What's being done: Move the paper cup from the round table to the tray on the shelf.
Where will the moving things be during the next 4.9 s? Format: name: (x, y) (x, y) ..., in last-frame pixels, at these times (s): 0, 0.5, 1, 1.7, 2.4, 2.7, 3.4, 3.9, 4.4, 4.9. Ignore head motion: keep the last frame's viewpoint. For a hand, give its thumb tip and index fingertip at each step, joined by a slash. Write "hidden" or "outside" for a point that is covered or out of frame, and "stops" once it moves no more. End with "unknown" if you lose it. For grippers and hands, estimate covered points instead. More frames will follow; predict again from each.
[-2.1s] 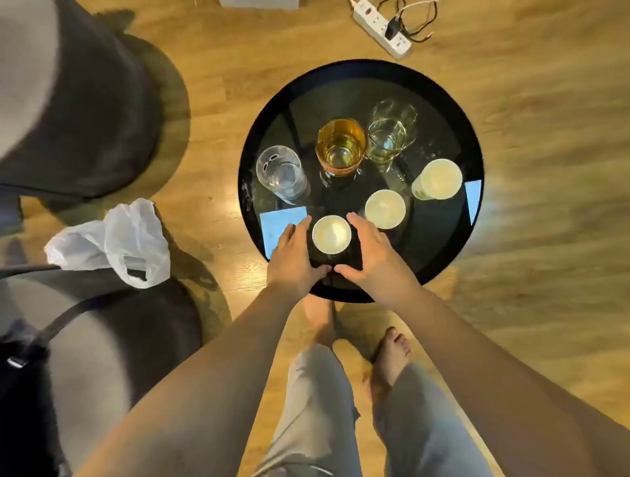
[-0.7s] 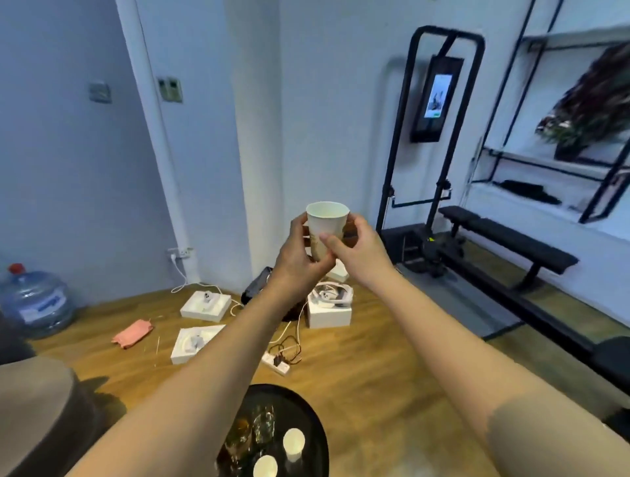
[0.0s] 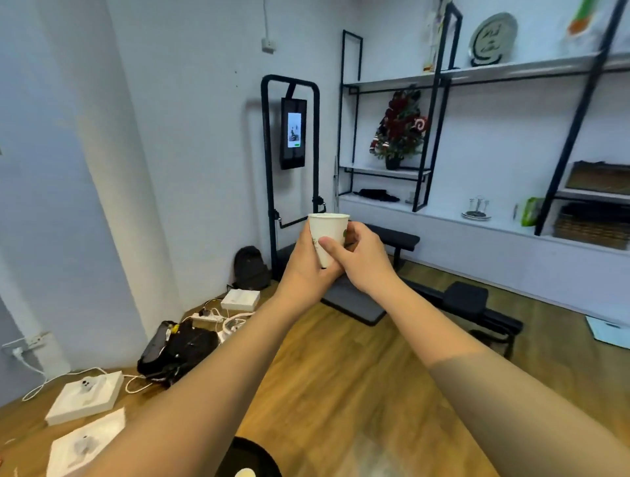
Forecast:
white paper cup with green leaf print: (328, 237) (531, 234) outside outside outside outside (595, 166) (561, 169) (533, 174) (509, 177)
left hand: (345, 254)/(335, 223) (541, 251)/(524, 215) outside outside/(627, 185) outside outside (590, 177)/(584, 164) (555, 180)/(548, 171) (525, 183)/(520, 180) (505, 186)/(500, 182)
right hand: (320, 239)/(333, 226) (520, 234)/(531, 225) outside outside outside outside (586, 175)/(592, 172) (552, 178)/(555, 176) (528, 181)/(525, 180) (505, 184)/(503, 185)

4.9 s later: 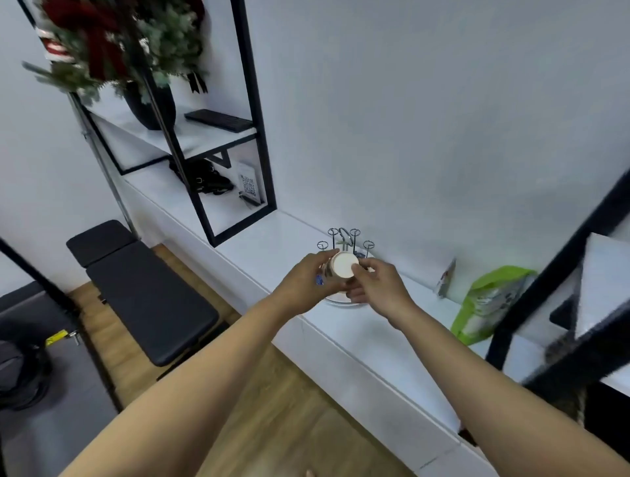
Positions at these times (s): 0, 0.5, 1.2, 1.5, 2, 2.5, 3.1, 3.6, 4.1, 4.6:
white paper cup with green leaf print: (344, 266) (325, 235) (331, 243) (333, 248) (330, 243) (328, 238) (328, 238) hidden hidden hidden
left hand: (344, 284)/(339, 254) (331, 257)/(329, 238) (334, 261)/(332, 250) (335, 264)/(333, 256) (327, 249)/(323, 248) (304, 156)/(294, 126) (259, 148)/(235, 113) outside unknown
right hand: (354, 268)/(349, 269) (330, 254)/(337, 242) (334, 258)/(337, 252) (334, 262)/(338, 254) (333, 243)/(337, 249) (308, 151)/(315, 142) (258, 127)/(260, 112) outside unknown

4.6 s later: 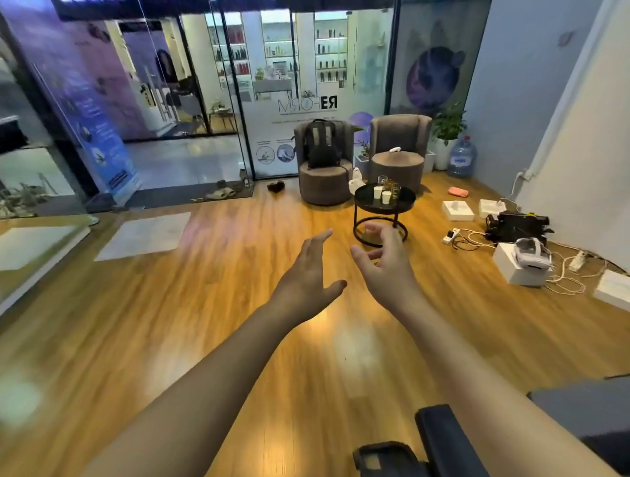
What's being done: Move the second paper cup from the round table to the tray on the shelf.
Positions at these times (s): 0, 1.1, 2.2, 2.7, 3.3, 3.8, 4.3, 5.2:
white paper cup with green leaf print: (386, 198) (386, 198) (386, 198) (386, 198) (387, 195) (409, 147) (438, 80) (444, 76)
left hand: (347, 280)/(330, 229) (333, 154)/(329, 131) (372, 157)/(371, 146) (379, 183)/(380, 179) (386, 197)/(387, 196) (406, 153)/(409, 149) (435, 89)/(440, 78) (436, 85)/(448, 71)
right hand: (353, 244)/(364, 223) (333, 135)/(342, 128) (376, 145)/(384, 141) (383, 176)/(391, 173) (384, 195)/(392, 193) (404, 145)/(413, 145) (432, 82)/(445, 77) (439, 78)/(454, 72)

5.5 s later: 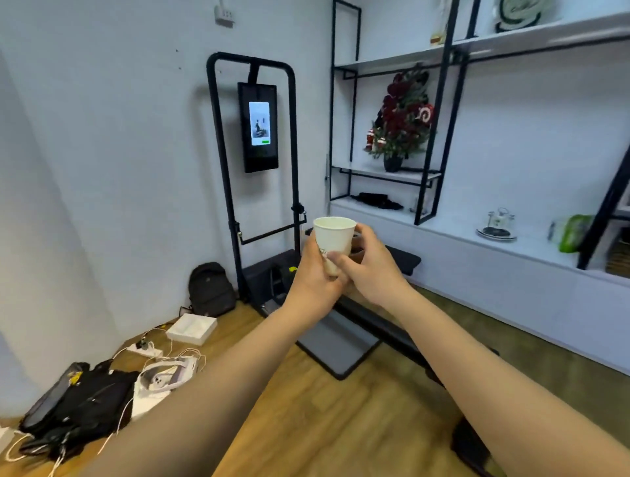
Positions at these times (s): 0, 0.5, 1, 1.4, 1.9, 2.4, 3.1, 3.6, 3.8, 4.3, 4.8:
white paper cup with green leaf print: (334, 241) (590, 231) outside outside outside (625, 189) (555, 178) (524, 193) (519, 202) (513, 214) (515, 212)
left hand: (354, 266)/(339, 227) (610, 256)/(567, 217) outside outside outside (626, 199)/(612, 186) (554, 183)/(547, 178) (523, 197)/(520, 193) (518, 206)/(515, 202) (513, 217)/(506, 216) (513, 206)/(510, 207)
right hand: (328, 251)/(342, 225) (588, 241)/(598, 214) outside outside outside (620, 193)/(625, 190) (555, 179)/(550, 181) (525, 193)/(522, 199) (520, 202)/(518, 207) (514, 214)/(511, 217) (515, 204)/(516, 208)

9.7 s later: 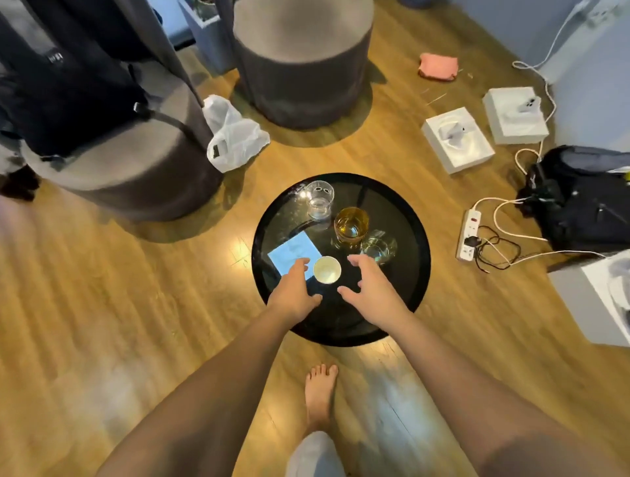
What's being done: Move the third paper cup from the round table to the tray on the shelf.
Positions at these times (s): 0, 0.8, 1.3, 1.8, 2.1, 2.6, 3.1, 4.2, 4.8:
white paper cup with green leaf print: (327, 270) (347, 240) outside hidden hidden hidden hidden hidden hidden
left hand: (322, 296)/(307, 259) (353, 254)/(343, 227) outside unknown
right hand: (337, 288)/(347, 256) (341, 253)/(360, 217) unknown

